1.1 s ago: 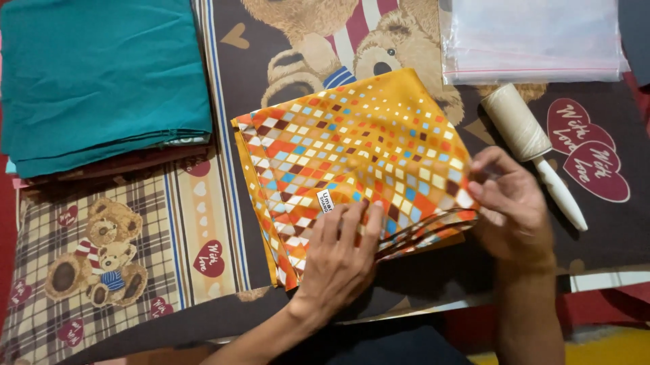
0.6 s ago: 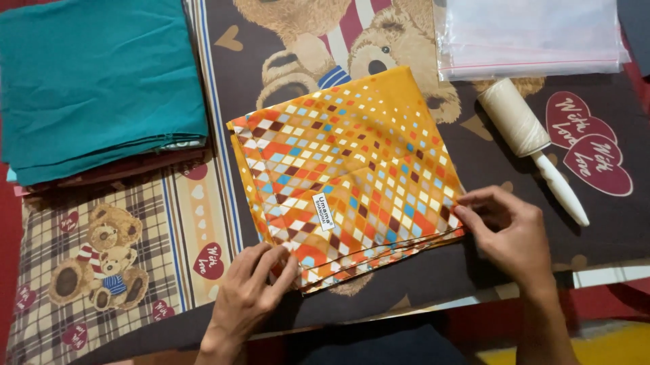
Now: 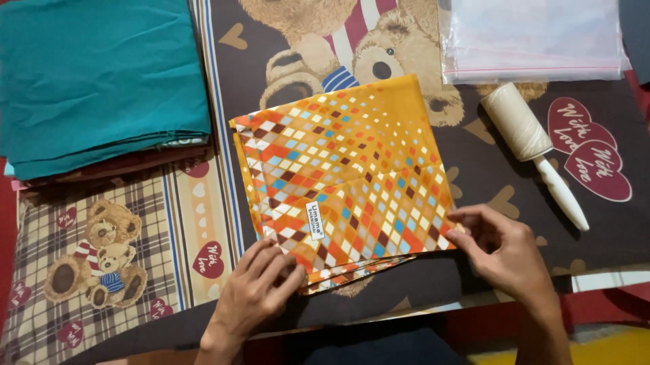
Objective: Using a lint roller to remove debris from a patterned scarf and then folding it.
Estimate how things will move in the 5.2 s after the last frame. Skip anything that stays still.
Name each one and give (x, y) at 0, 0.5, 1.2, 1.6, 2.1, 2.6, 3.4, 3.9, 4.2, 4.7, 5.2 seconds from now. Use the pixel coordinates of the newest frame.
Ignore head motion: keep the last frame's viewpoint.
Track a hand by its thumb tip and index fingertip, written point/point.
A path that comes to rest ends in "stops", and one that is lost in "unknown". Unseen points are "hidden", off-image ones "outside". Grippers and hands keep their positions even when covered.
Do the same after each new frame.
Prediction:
orange diamond-patterned scarf: (343, 182) (347, 181) (352, 221) stops
white lint roller: (531, 148) (531, 148) (532, 145) (453, 182) (443, 159) (437, 132) (434, 152) (444, 167) (444, 175) (435, 162) (382, 156)
left hand: (299, 267)/(299, 267) (296, 274)/(303, 269) (367, 323)/(353, 293) (418, 297)/(452, 271) stops
right hand: (449, 228)/(451, 215) (431, 232)/(454, 184) (543, 179)/(560, 163) (488, 183)/(481, 177) (479, 161)/(467, 158) (472, 145)/(461, 140) (467, 155)/(459, 153) (480, 163)/(467, 161) (479, 171)/(467, 171) (469, 163)/(459, 159) (420, 154)/(409, 156)

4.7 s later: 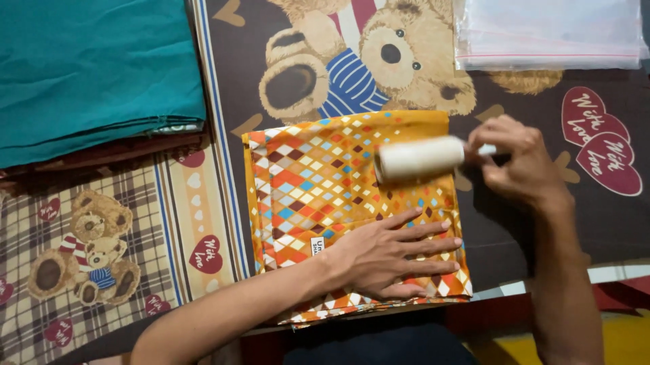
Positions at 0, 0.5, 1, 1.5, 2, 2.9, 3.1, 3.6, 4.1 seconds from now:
white lint roller: (446, 155) (392, 148) (393, 137) (392, 138) (395, 155) (389, 125) (395, 152) (385, 119) (324, 137)
right hand: (480, 156)/(471, 152) (430, 146)/(420, 148) (426, 144)/(421, 142) (435, 141)/(424, 142) (434, 148)/(424, 152) (421, 137)/(417, 131) (432, 147)/(426, 149) (421, 130)/(415, 126) (368, 139)/(356, 141)

